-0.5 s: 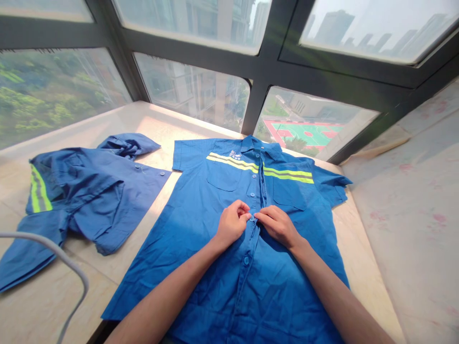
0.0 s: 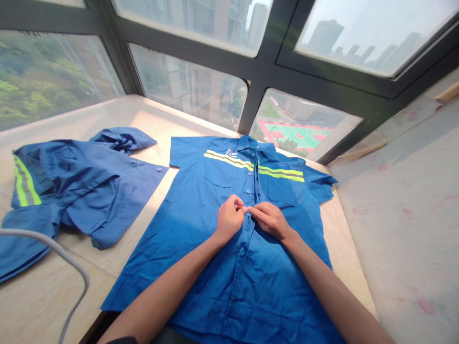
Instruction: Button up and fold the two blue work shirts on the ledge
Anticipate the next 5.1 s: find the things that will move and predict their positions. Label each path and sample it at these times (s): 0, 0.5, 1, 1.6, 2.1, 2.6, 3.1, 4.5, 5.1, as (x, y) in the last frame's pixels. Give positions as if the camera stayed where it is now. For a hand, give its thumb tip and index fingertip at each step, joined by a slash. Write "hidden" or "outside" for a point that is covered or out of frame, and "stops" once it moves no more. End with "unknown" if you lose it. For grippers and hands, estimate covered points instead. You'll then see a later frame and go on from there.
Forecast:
left hand: (245, 209)/(243, 209) (250, 219)/(248, 207) (249, 218)/(250, 210) (248, 216)/(249, 208) (246, 214)/(248, 209) (249, 217)/(249, 210) (248, 215)/(248, 209) (248, 215)/(246, 206) (246, 219)/(249, 209)

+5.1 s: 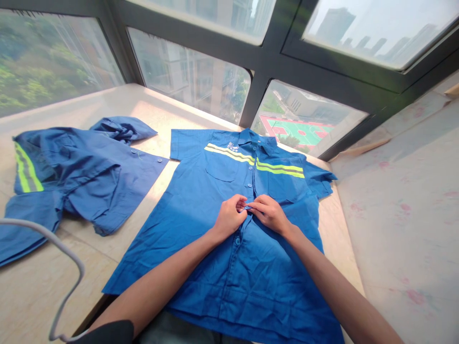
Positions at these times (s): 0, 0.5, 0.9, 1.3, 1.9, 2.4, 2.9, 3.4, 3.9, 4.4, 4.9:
blue work shirt with reflective stripes: (240, 229) (240, 229) (241, 230) (240, 230) (238, 233) (238, 232) (238, 232) (239, 231) (239, 233) (237, 238) (236, 242)
left hand: (245, 212)/(249, 202) (244, 210)/(247, 202) (243, 210)/(249, 205) (243, 210)/(247, 205) (243, 208)/(246, 203) (247, 206)/(247, 201) (248, 204)/(244, 200) (247, 205)/(246, 201) (244, 204)/(247, 203) (243, 209)/(243, 196) (242, 213)/(242, 196)
right hand: (250, 209)/(245, 207) (250, 209)/(244, 207) (250, 208)/(246, 208) (249, 207)/(246, 208) (249, 212)/(248, 212) (248, 212)/(247, 211) (249, 212)/(247, 211) (248, 212)/(247, 214) (253, 207)/(251, 208) (251, 212)/(259, 197) (255, 223)/(267, 208)

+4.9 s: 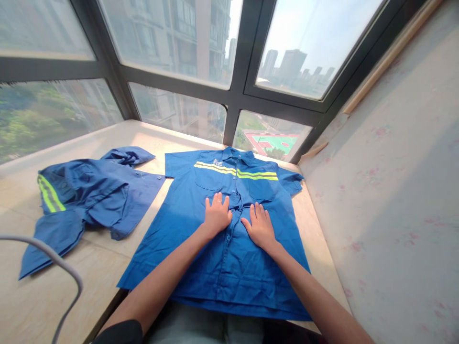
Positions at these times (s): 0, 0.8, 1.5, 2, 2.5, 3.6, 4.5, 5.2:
blue work shirt with reflective stripes: (229, 237) (228, 241) (230, 226) stops
left hand: (231, 211)/(229, 198) (229, 225)/(223, 208) (232, 191)/(230, 190) (230, 192)/(230, 194) (231, 193)/(230, 196) (234, 200)/(233, 199) (234, 200)/(235, 200) (234, 197)/(234, 195)
right hand: (243, 219)/(252, 206) (242, 230)/(250, 215) (239, 185)/(234, 172) (236, 166)/(237, 160) unknown

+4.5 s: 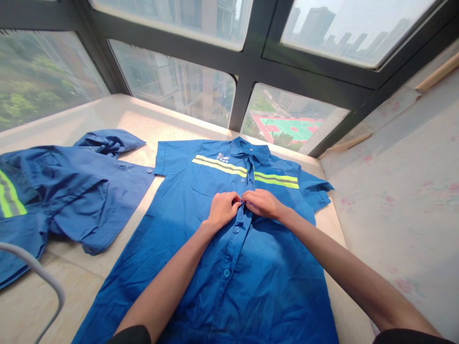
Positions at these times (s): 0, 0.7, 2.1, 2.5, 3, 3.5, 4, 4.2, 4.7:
right hand: (245, 203)/(243, 204) (246, 202)/(243, 203) (245, 202)/(239, 201) (246, 200)/(239, 201) (245, 200)/(241, 199) (242, 206)/(244, 204) (242, 204)/(240, 202) (242, 203)/(241, 202) (249, 194)/(245, 189)

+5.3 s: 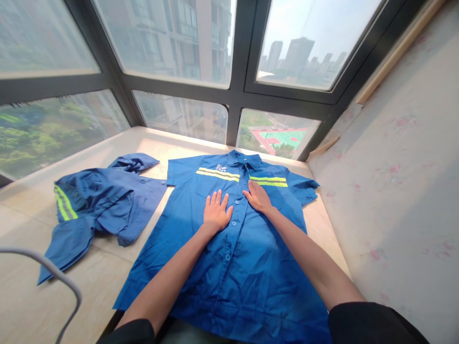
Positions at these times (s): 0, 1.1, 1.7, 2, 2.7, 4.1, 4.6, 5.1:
right hand: (244, 191)/(247, 181) (261, 186)/(256, 191) (261, 187)/(257, 192) (262, 186)/(258, 192) (262, 187)/(258, 192) (259, 189)/(255, 195) stops

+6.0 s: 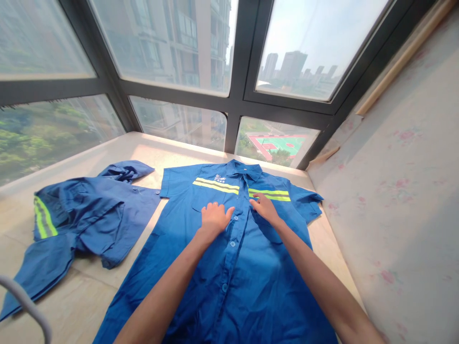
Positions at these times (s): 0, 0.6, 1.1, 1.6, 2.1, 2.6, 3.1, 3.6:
blue work shirt with reflective stripes: (232, 250) (234, 246) (234, 242) (235, 239) stops
left hand: (233, 210)/(225, 212) (239, 203)/(241, 196) (236, 200)/(240, 196) (238, 200)/(241, 196) (237, 198)/(240, 193) stops
right hand: (251, 200)/(250, 198) (242, 199)/(233, 195) (244, 198)/(240, 198) stops

